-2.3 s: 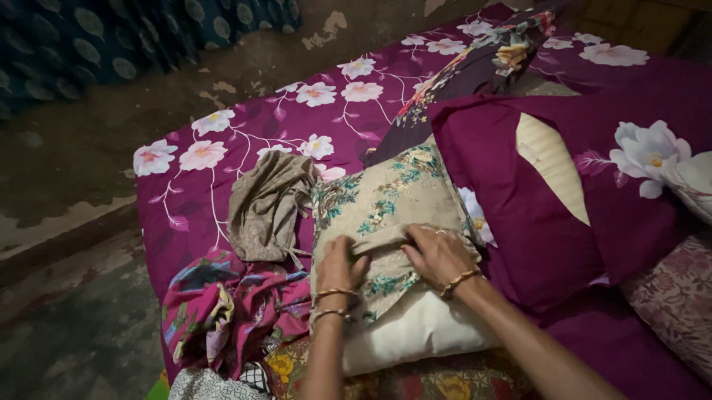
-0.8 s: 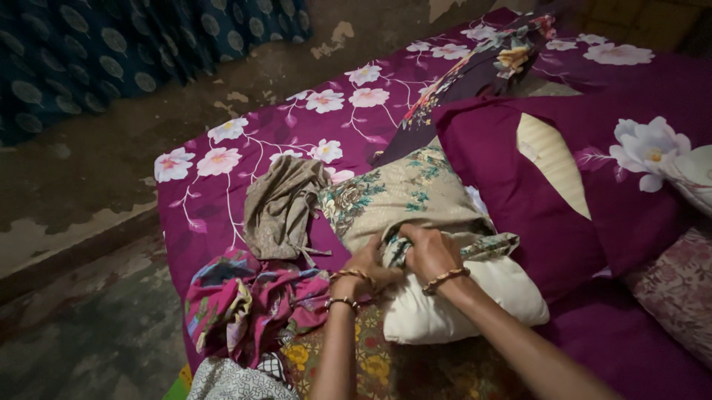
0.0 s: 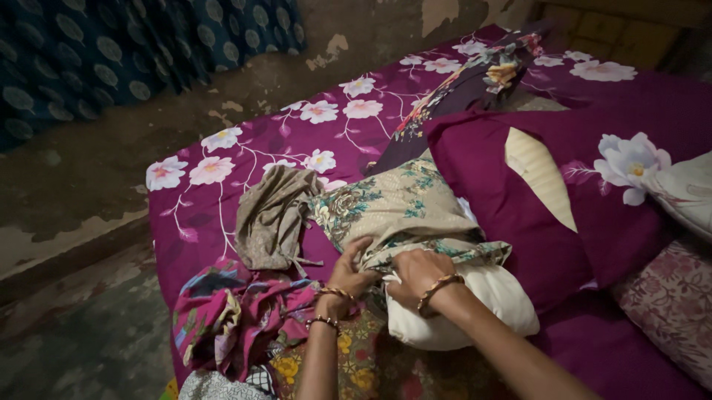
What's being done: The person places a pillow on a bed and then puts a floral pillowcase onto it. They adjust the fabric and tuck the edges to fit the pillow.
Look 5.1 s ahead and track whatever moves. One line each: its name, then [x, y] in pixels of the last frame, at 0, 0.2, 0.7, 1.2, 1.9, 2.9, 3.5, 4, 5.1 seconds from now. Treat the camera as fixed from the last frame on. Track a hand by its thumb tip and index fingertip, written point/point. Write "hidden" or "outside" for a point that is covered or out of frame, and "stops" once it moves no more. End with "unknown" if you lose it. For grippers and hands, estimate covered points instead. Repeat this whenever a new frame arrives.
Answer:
white pillow: [467, 298] [462, 301] [462, 304] [459, 298] [453, 304] [433, 309] [419, 311] [423, 307] [419, 311]
beige floral pillowcase: [398, 217] [398, 216] [401, 221] [396, 219] [397, 215] [396, 225] [388, 224] stops
left hand: [378, 276]/[372, 241] [371, 272]/[361, 236] [347, 268]/[347, 239] [376, 324]/[371, 308] [368, 275]/[360, 255] [351, 281]/[346, 262] [431, 266]/[431, 240] [421, 258]/[423, 240] [415, 254]/[417, 242]
right hand: [392, 286]/[405, 275] [392, 290]/[403, 287] [399, 302]/[408, 297] [403, 269]/[418, 274] [396, 280]/[406, 276] [391, 311]/[388, 306] [455, 280]/[453, 259] [450, 289]/[443, 254] [437, 279]/[445, 259]

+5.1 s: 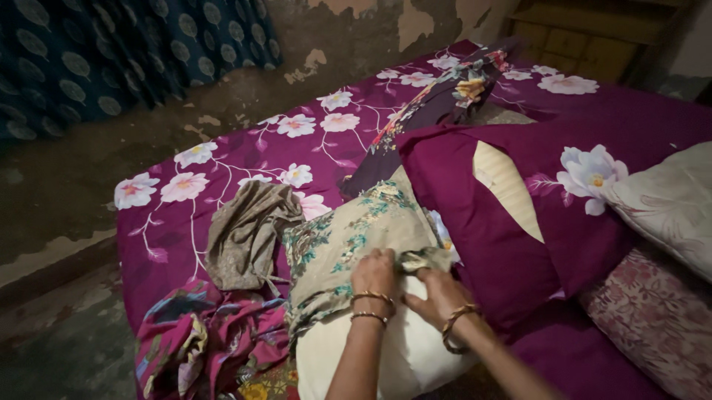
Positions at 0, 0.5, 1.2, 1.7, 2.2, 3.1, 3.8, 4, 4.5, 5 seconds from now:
white pillow: [389, 331] [373, 323] [386, 326] [403, 295] [430, 305] [354, 335] [360, 332] [356, 329] [374, 332] [342, 330]
beige floral pillowcase: [358, 247] [359, 233] [358, 244] [377, 182] [378, 206] [331, 254] [329, 253] [330, 249] [326, 253] [319, 252]
left hand: [386, 272]/[388, 260] [348, 247]/[349, 238] [390, 275]/[366, 248] [365, 238]/[356, 228] [358, 253]/[362, 251] [342, 305]/[290, 267] [334, 303]/[330, 293] [335, 289]/[314, 275] [362, 292]/[357, 279] [401, 276]/[411, 263]
right hand: [406, 298]/[415, 276] [385, 300]/[388, 295] [408, 310]/[417, 299] [410, 255]/[397, 227] [375, 304]/[367, 272] [382, 303]/[383, 263] [387, 284]/[388, 273] [378, 294]/[382, 287] [400, 293]/[426, 295] [397, 291]/[403, 270]

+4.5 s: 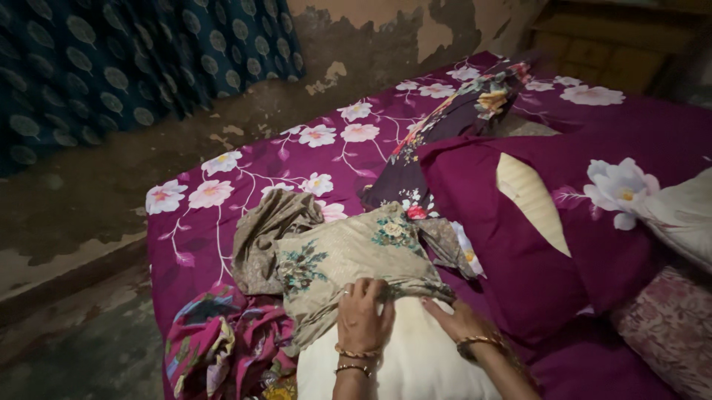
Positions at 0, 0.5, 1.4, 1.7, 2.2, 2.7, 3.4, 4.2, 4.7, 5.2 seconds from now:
white pillow: [398, 342] [368, 339] [435, 321] [440, 323] [464, 324] [468, 321] [457, 321] [465, 320] stops
beige floral pillowcase: [354, 261] [346, 260] [362, 254] [372, 254] [384, 261] [380, 258] [380, 251] [384, 254] [382, 251] [388, 248]
left hand: [389, 301]/[383, 288] [428, 285]/[437, 273] [411, 236]/[414, 224] [422, 250]/[417, 240] [417, 327]/[400, 297] [354, 336]/[324, 315] [359, 314]/[349, 289] [352, 307]/[339, 295] [339, 301]/[323, 293] [376, 288]/[372, 289]
right hand: [425, 304]/[451, 306] [423, 301]/[429, 280] [443, 296]/[443, 272] [459, 296]/[460, 275] [487, 287]/[490, 267] [406, 328]/[399, 318] [381, 348]/[397, 296] [379, 323]/[389, 306] [389, 339]/[396, 327] [408, 336]/[400, 303]

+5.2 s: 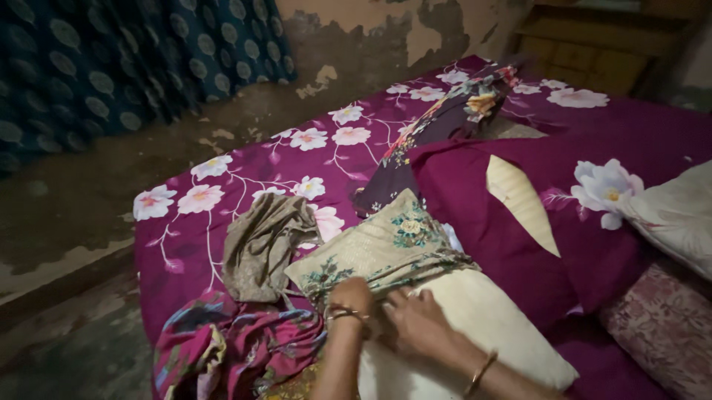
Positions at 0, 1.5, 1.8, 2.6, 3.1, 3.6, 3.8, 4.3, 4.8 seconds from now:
white pillow: [451, 328] [429, 336] [429, 351] [423, 353] [425, 344] [427, 340] [431, 336] [419, 353] [424, 350]
beige floral pillowcase: [376, 253] [378, 250] [372, 249] [362, 259] [363, 261] [366, 259] stops
left hand: [364, 294]/[360, 295] [402, 282]/[402, 271] [440, 269]/[429, 244] [412, 261]/[413, 247] [392, 298]/[386, 286] [386, 296]/[372, 279] [386, 299]/[380, 281] [411, 238]/[406, 254] [403, 248]/[408, 228]
right hand: [396, 342]/[388, 309] [422, 305]/[414, 282] [423, 319]/[427, 310] [433, 318]/[427, 303] [432, 292]/[435, 271] [430, 275]/[442, 262] [432, 277]/[458, 264] [417, 301]/[419, 294] [414, 306]/[415, 302]

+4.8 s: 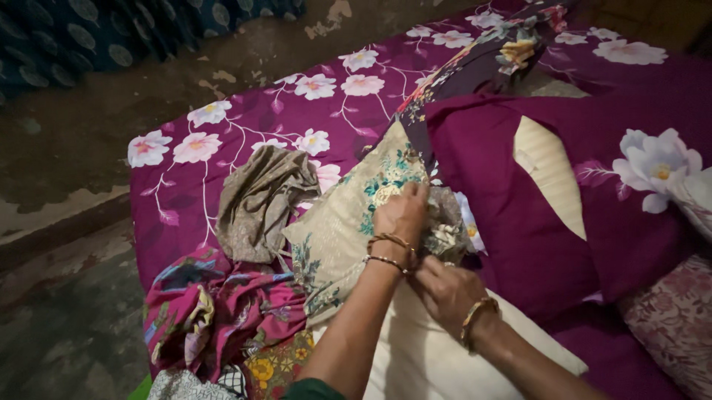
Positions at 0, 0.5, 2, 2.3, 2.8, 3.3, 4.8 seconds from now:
white pillow: [423, 333] [414, 332] [425, 326] [424, 323] [418, 319] [434, 312] [444, 301]
beige floral pillowcase: [365, 220] [362, 222] [383, 226] [382, 226] [383, 224] [380, 211] [386, 207]
left hand: [412, 216]/[419, 193] [382, 197]/[383, 185] [325, 276]/[325, 267] [321, 289]/[307, 276] [325, 283]/[310, 266] [355, 238]/[340, 239] [336, 232]/[328, 222]
right hand: [416, 284]/[419, 280] [421, 283]/[426, 277] [457, 264]/[464, 258] [458, 266]/[451, 254] [439, 275]/[436, 265] [410, 266]/[414, 256] [388, 287]/[403, 291]

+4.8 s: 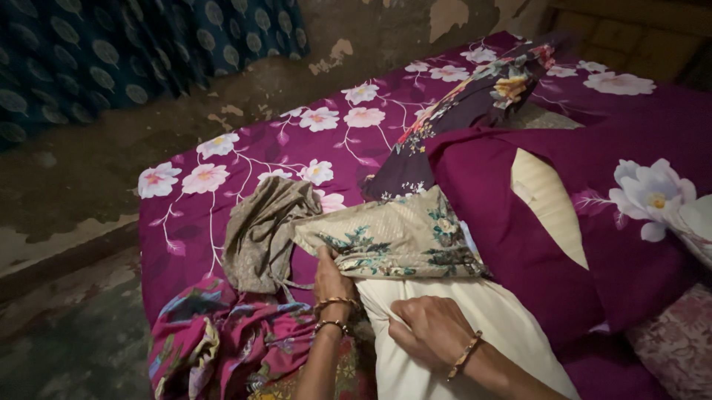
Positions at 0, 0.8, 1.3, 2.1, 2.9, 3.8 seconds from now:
white pillow: [451, 333] [436, 337] [415, 339] [413, 344] [531, 321] [440, 348]
beige floral pillowcase: [389, 238] [385, 249] [375, 238] [359, 237] [429, 209] [386, 257]
left hand: [342, 263]/[334, 253] [390, 310]/[393, 273] [405, 254]/[394, 244] [387, 231]/[386, 217] [382, 189]/[377, 190] [343, 292]/[329, 282]
right hand: [394, 320]/[409, 324] [467, 283]/[475, 274] [426, 283]/[428, 266] [405, 309]/[400, 303] [426, 309]/[412, 290] [397, 308]/[400, 301]

